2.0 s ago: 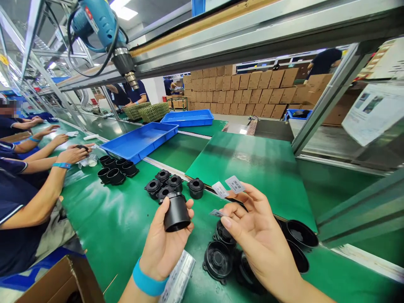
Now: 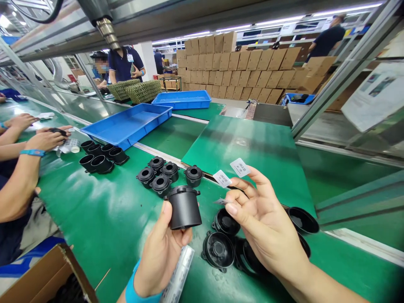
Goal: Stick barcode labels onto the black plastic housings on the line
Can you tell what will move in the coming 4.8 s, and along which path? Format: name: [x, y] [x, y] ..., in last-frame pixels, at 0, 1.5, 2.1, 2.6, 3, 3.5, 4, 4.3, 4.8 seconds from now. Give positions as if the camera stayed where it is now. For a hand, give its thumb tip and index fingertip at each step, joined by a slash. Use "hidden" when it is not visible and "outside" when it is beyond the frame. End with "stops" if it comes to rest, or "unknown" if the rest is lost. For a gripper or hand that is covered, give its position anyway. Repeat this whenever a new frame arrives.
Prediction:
black plastic housing: [184, 208] [194, 220] [194, 220] [195, 220] [195, 219] [202, 224] [200, 208] [202, 219] [205, 216]
black plastic housing: [161, 184] [161, 184] [161, 184] [161, 184] [161, 184] [161, 184] [161, 184] [162, 185] [176, 201]
barcode label: [220, 201] [202, 233] [202, 234] [203, 235] [204, 235] [210, 240] [204, 217] hidden hidden
barcode label: [240, 167] [215, 175] [213, 177] [212, 178] [212, 179] [218, 181] [214, 169] [209, 171] [202, 175]
left hand: [172, 198]/[189, 199] [181, 210]/[184, 194] [184, 212]/[185, 195] [186, 216]/[185, 195] [190, 219]/[185, 195] [190, 224]/[181, 200] [168, 199]/[162, 182] [162, 195]/[159, 183] [158, 189]/[169, 189]
right hand: [229, 199]/[243, 169] [207, 238]/[219, 176] [207, 238]/[216, 179] [207, 241]/[214, 180] [208, 238]/[215, 181] [216, 218]/[219, 184] [200, 220]/[214, 174] [202, 222]/[193, 185] [201, 229]/[206, 177]

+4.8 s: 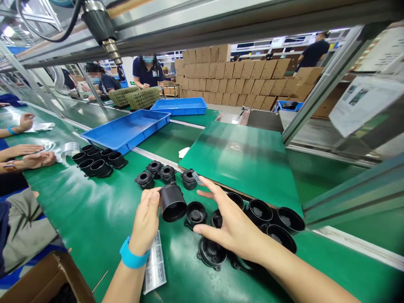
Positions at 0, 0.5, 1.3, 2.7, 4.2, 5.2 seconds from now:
black plastic housing: [172, 202] [192, 210] [186, 206] [190, 213] [160, 193] [187, 198]
black plastic housing: [145, 179] [145, 179] [145, 179] [145, 179] [145, 179] [156, 187]
barcode label: [196, 177] [204, 174] [210, 195] [194, 225] hidden hidden
barcode label: hidden hidden [220, 180] [200, 185] [221, 172] [215, 178]
left hand: [155, 190]/[166, 191] [178, 197]/[189, 196] [175, 198]/[180, 191] [182, 209]/[184, 193] [170, 196]/[151, 185] [140, 182]/[152, 178]
right hand: [195, 227]/[199, 178] [201, 227]/[205, 175] [218, 193]/[220, 180] [200, 226]/[200, 187] [216, 197]/[224, 173] [214, 203]/[218, 181]

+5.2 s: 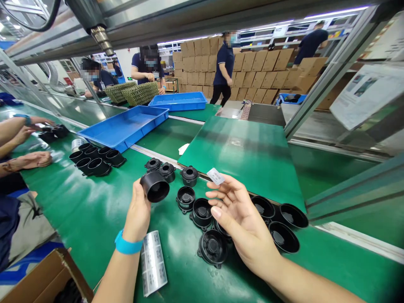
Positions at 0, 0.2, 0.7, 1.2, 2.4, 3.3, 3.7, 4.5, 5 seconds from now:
black plastic housing: [155, 186] [168, 197] [187, 208] [181, 203] [185, 207] [186, 209] stops
barcode label: [215, 177] [212, 177] [199, 175] [215, 188] [203, 205] [191, 220] stops
left hand: [138, 181]/[151, 177] [150, 185]/[167, 183] [175, 197]/[186, 192] [173, 194]/[176, 185] [178, 201]/[179, 187] [178, 206]/[180, 190] [179, 208]/[179, 191] [178, 210]/[179, 191] [181, 210]/[180, 190]
right hand: [214, 202]/[218, 179] [212, 203]/[215, 178] [194, 230]/[198, 177] [218, 188]/[216, 188] [208, 202]/[205, 204] [195, 219]/[202, 195] [195, 220]/[204, 198] stops

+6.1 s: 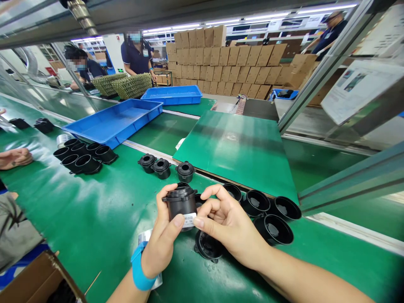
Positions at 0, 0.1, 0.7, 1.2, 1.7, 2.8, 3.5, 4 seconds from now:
black plastic housing: [182, 207] [182, 207] [181, 209] [191, 214] [209, 185] [212, 188] stops
strip of barcode labels: [148, 252] [148, 252] [148, 252] [148, 252] [148, 252] outside outside outside
barcode label: [189, 220] [189, 220] [190, 222] [200, 232] hidden hidden hidden hidden
left hand: [178, 209]/[174, 187] [179, 209]/[174, 187] [169, 216]/[164, 190] [179, 224]/[173, 196] [147, 191]/[145, 184] [151, 289]/[151, 286] [146, 282]/[149, 289] [145, 280]/[148, 281]
right hand: [190, 224]/[203, 201] [190, 223]/[203, 201] [197, 237]/[202, 185] [207, 208]/[191, 189] [210, 189]/[200, 178] [150, 299]/[153, 282] [153, 285]/[160, 278] [162, 277]/[150, 257]

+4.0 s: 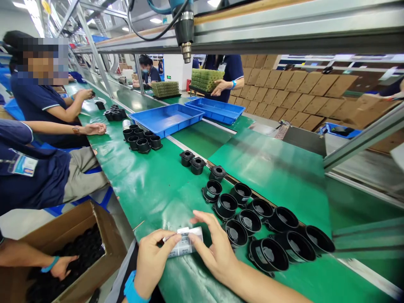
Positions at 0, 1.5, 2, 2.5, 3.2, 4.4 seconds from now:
black plastic housing: [217, 174] [217, 174] [214, 171] [215, 178] [216, 190] [217, 194]
strip of barcode labels: [183, 242] [214, 220] stops
barcode label: hidden hidden hidden [291, 149] [298, 163] [234, 194]
pair of barcode labels: hidden hidden hidden [271, 152] [296, 149] [252, 156]
left hand: [179, 234]/[178, 239] [198, 204]/[199, 195] [219, 169]/[215, 165] unknown

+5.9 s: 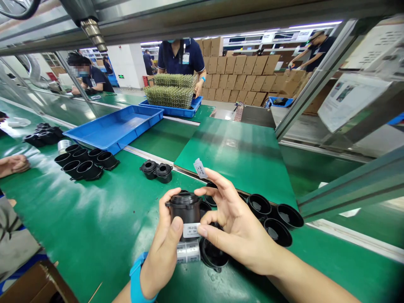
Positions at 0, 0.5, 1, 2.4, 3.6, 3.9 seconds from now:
black plastic housing: hidden [180, 213] [165, 212] hidden hidden hidden
black plastic housing: [163, 173] [163, 173] [163, 173] [179, 201] [185, 209] [174, 203]
barcode label: [191, 230] [190, 226] [176, 231] hidden hidden hidden
pair of barcode labels: [200, 168] [222, 167] [217, 166] [212, 168] [227, 169] [232, 169]
right hand: [198, 229]/[205, 172] [201, 226]/[228, 174] [217, 204]/[222, 172] [213, 203]/[218, 169] [183, 256]/[199, 202] [230, 195]/[249, 168]

